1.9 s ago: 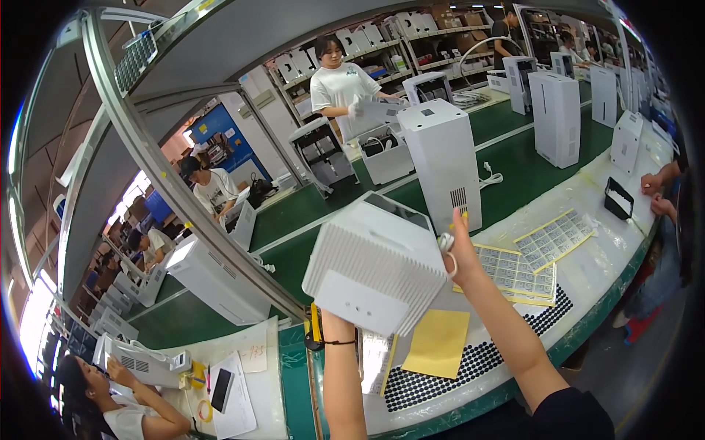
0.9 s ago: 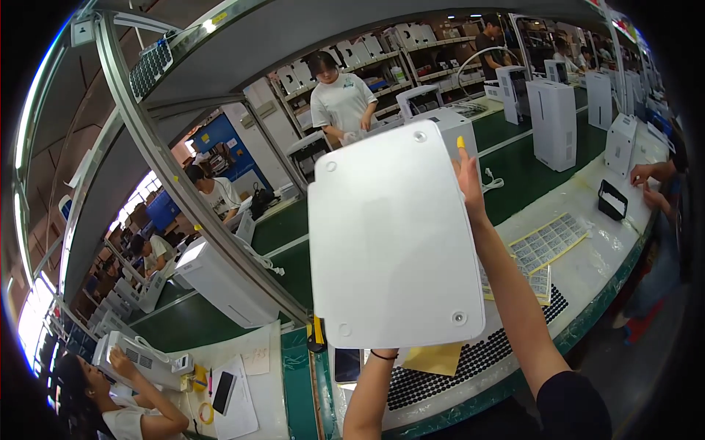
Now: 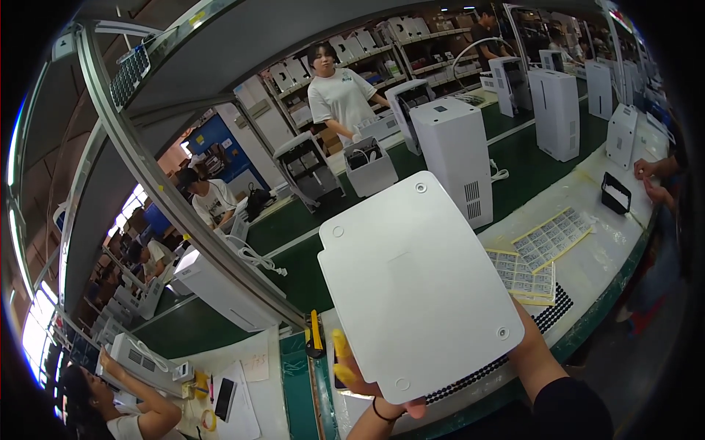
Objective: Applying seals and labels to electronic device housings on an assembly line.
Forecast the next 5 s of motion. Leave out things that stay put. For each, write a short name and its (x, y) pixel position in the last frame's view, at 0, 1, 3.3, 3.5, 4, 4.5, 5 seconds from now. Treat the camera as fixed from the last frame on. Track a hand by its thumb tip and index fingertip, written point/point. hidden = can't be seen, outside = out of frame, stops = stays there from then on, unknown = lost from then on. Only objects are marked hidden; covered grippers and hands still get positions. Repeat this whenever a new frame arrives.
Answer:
white dehumidifier housing: (416, 286) (433, 310) (399, 242) (399, 240) (373, 259) (360, 293) (379, 323)
yellow-backed label sheet: hidden hidden (438, 351) (438, 352) (436, 348) (546, 272) (548, 270)
silver rating label: hidden (446, 315) (378, 209) (377, 209) (343, 242) (326, 298) (366, 348)
left hand: (394, 400)/(391, 359) (438, 421)/(366, 347) (366, 285)/(312, 243) (361, 284)/(312, 242) (329, 327)/(281, 286) (359, 401)/(333, 375) (300, 388)/(278, 354)
right hand: (437, 199)/(430, 190) (442, 318)/(422, 228) (467, 322)/(471, 305) (461, 331)/(465, 309) (464, 329)/(470, 322) (490, 246)/(490, 229) (418, 219)/(406, 231)

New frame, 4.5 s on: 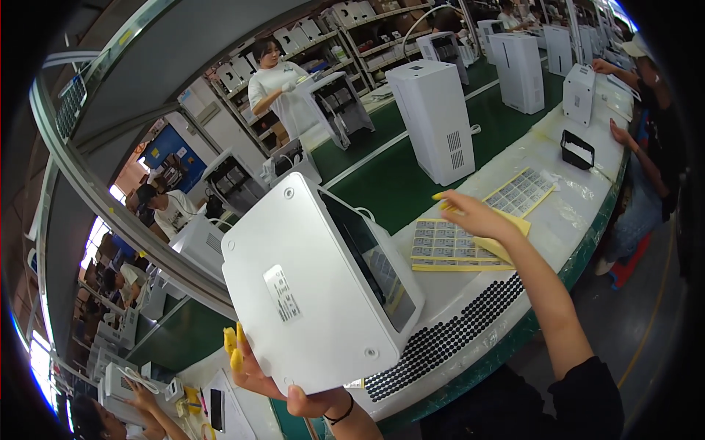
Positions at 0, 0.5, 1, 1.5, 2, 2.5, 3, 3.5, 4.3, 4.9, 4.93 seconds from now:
white dehumidifier housing: (319, 284) (343, 311) (348, 225) stops
silver rating label: (282, 294) (333, 338) (320, 187) (322, 175) stops
small black round pad: hidden hidden hidden hidden hidden (371, 180) (375, 189) (374, 192) stops
small black round pad: hidden hidden hidden hidden hidden hidden hidden hidden (295, 283) (295, 228) (295, 228)
left hand: (336, 393)/(306, 371) (273, 389)/(247, 358) (293, 260)/(263, 221) (390, 313)/(380, 299) (430, 334)/(430, 317) (432, 331)/(430, 316) (428, 334)/(435, 316) (428, 339)/(436, 322) (301, 290)/(268, 275) (290, 233)/(281, 213) (290, 232)/(282, 214)
right hand: (446, 217)/(443, 200) (367, 201)/(358, 214) (431, 199)/(436, 188) (453, 331)/(446, 327) (446, 315)/(446, 311) (381, 184)/(386, 171) (378, 186)/(378, 176) (392, 192)/(401, 185) (389, 187)/(394, 176) (385, 187)/(391, 181) (385, 187)/(391, 181)

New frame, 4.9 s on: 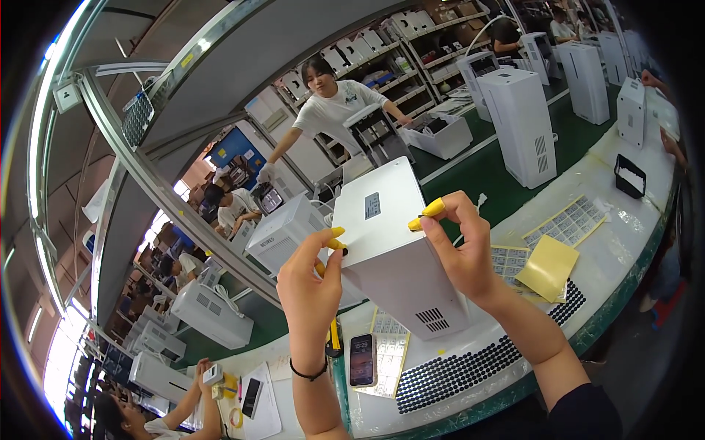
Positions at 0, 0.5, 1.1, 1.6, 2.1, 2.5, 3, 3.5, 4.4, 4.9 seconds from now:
white dehumidifier housing: (399, 244) (399, 244) (399, 244) (399, 244) (399, 248) (396, 248) (396, 241) (402, 236) (388, 204) (399, 172)
silver rating label: (372, 206) (372, 206) (372, 206) (372, 206) (374, 206) (374, 210) (373, 211) (376, 212) (363, 184) (390, 153)
small black round pad: (413, 228) (412, 227) (417, 227) (417, 227) (419, 229) (416, 235) (415, 240) (418, 241) (402, 208) (431, 167)
small black round pad: (345, 252) hidden hidden hidden (349, 258) (343, 266) (340, 273) (343, 273) (341, 240) (385, 194)
small black round pad: hidden hidden hidden hidden (285, 244) (320, 214) (350, 189) (346, 181) (339, 166) (363, 141)
small black round pad: hidden hidden (396, 161) (396, 165) hidden hidden hidden hidden (381, 139) (399, 121)
left hand: (340, 255)/(334, 239) (344, 276)/(340, 259) (362, 287)/(348, 264) (361, 287)/(351, 265) (293, 251)/(268, 234) (322, 190)/(292, 164) (347, 188)/(322, 163) (345, 200)/(332, 163) (446, 285)/(466, 275) (443, 256)/(453, 243)
right hand: (426, 222)/(432, 217) (421, 208)/(428, 201) (398, 162)/(403, 157) (403, 162)/(407, 160) (390, 163)/(382, 152) (392, 165)/(388, 152) (393, 166)/(387, 155) (395, 166)/(390, 156) (407, 227)/(407, 184) (428, 175)/(423, 159)

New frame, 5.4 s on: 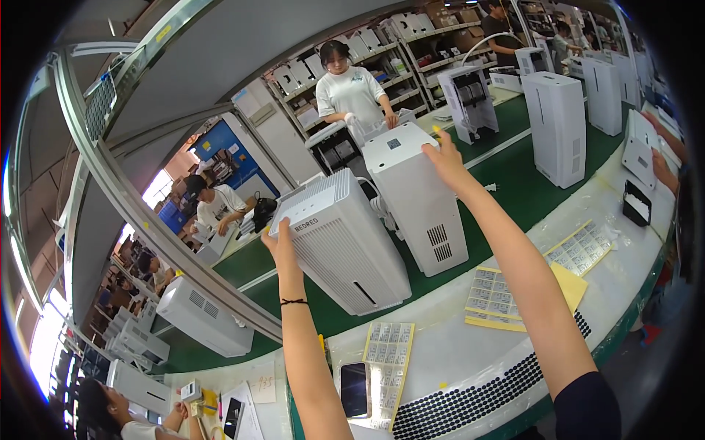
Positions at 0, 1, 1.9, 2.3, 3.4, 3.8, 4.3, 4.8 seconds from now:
white dehumidifier housing: (416, 198) (493, 211) stops
white dehumidifier housing: (342, 242) (382, 340) (412, 301) (424, 308) stops
yellow-backed label sheet: (568, 288) (568, 288) (568, 288) (549, 295) (571, 366) (542, 361) (542, 360) (538, 390)
silver rating label: (393, 143) (480, 156) stops
left hand: (283, 219)/(266, 228) (325, 368)/(325, 331) (432, 381)/(370, 350) (445, 387)/(417, 385) (545, 408)/(546, 352) (497, 385)/(529, 354) (519, 387)/(517, 355) (525, 379)/(529, 371)
right hand: (421, 148)/(434, 136) (438, 292)/(420, 300) (525, 271)/(532, 247) (565, 296)/(578, 269) (540, 407)/(561, 386) (511, 384)/(575, 338) (559, 354)/(592, 317) (551, 367)/(565, 348)

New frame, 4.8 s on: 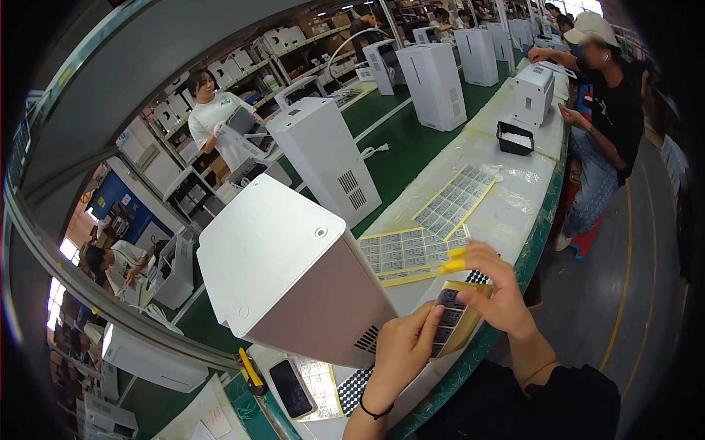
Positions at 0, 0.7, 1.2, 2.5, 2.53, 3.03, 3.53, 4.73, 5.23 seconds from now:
white dehumidifier housing: (294, 273) (294, 273) (294, 273) (294, 273) (294, 273) (294, 273) (300, 276) (369, 332) (375, 339)
yellow-backed label sheet: (457, 316) (463, 305) (470, 298) (451, 304) (452, 304) (444, 253) stops
silver rating label: hidden hidden hidden (483, 242) (478, 238) (433, 214) (361, 180) (394, 367) (398, 371)
left hand: (437, 310)/(440, 305) (446, 312)/(450, 312) (442, 304)/(453, 292) (430, 283)/(435, 282) (431, 283)/(436, 283) (398, 307)/(374, 288) (253, 319)/(207, 286) outside outside
right hand: (459, 289)/(463, 266) (471, 275)/(473, 272) (488, 256)/(488, 255) (472, 273)/(473, 256) (473, 270)/(475, 249) (451, 220)/(457, 195) (374, 160)/(367, 142) (383, 351)/(329, 308) (383, 355)/(346, 320)

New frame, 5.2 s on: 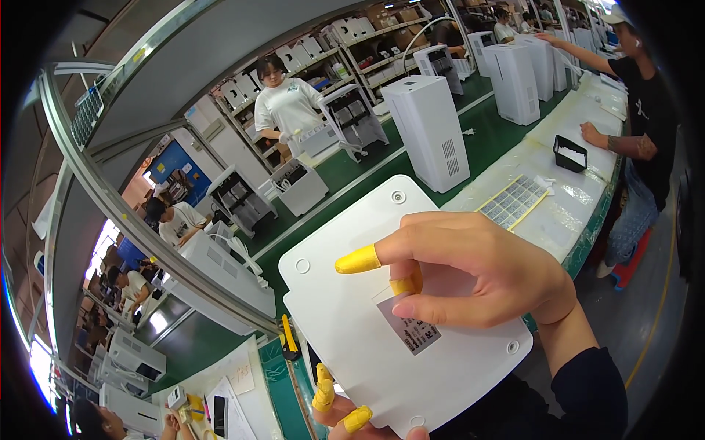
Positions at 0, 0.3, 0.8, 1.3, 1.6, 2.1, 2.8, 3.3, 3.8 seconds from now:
white dehumidifier housing: (402, 308) (402, 307) (403, 310) (374, 268) (361, 249) (362, 241) (357, 238) stops
silver rating label: (409, 322) (409, 320) (410, 328) (355, 253) (327, 211) (340, 207) (328, 199) stops
small black round pad: hidden hidden hidden hidden hidden hidden hidden (456, 256) (384, 204)
left hand: (429, 429)/(358, 405) (437, 426)/(364, 404) (436, 431)/(365, 410) (348, 362)/(286, 319) (301, 284)/(278, 252) (317, 287)/(277, 252) (343, 337)/(321, 332) (448, 341)/(453, 321) (444, 344)/(455, 323)
right hand: (402, 312)/(380, 277) (401, 308)/(386, 277) (396, 309)/(379, 283) (448, 227)/(444, 213) (453, 322)/(450, 319) (459, 328)/(454, 326) (451, 329)/(449, 325) (463, 265)/(465, 254) (394, 211)/(397, 195)

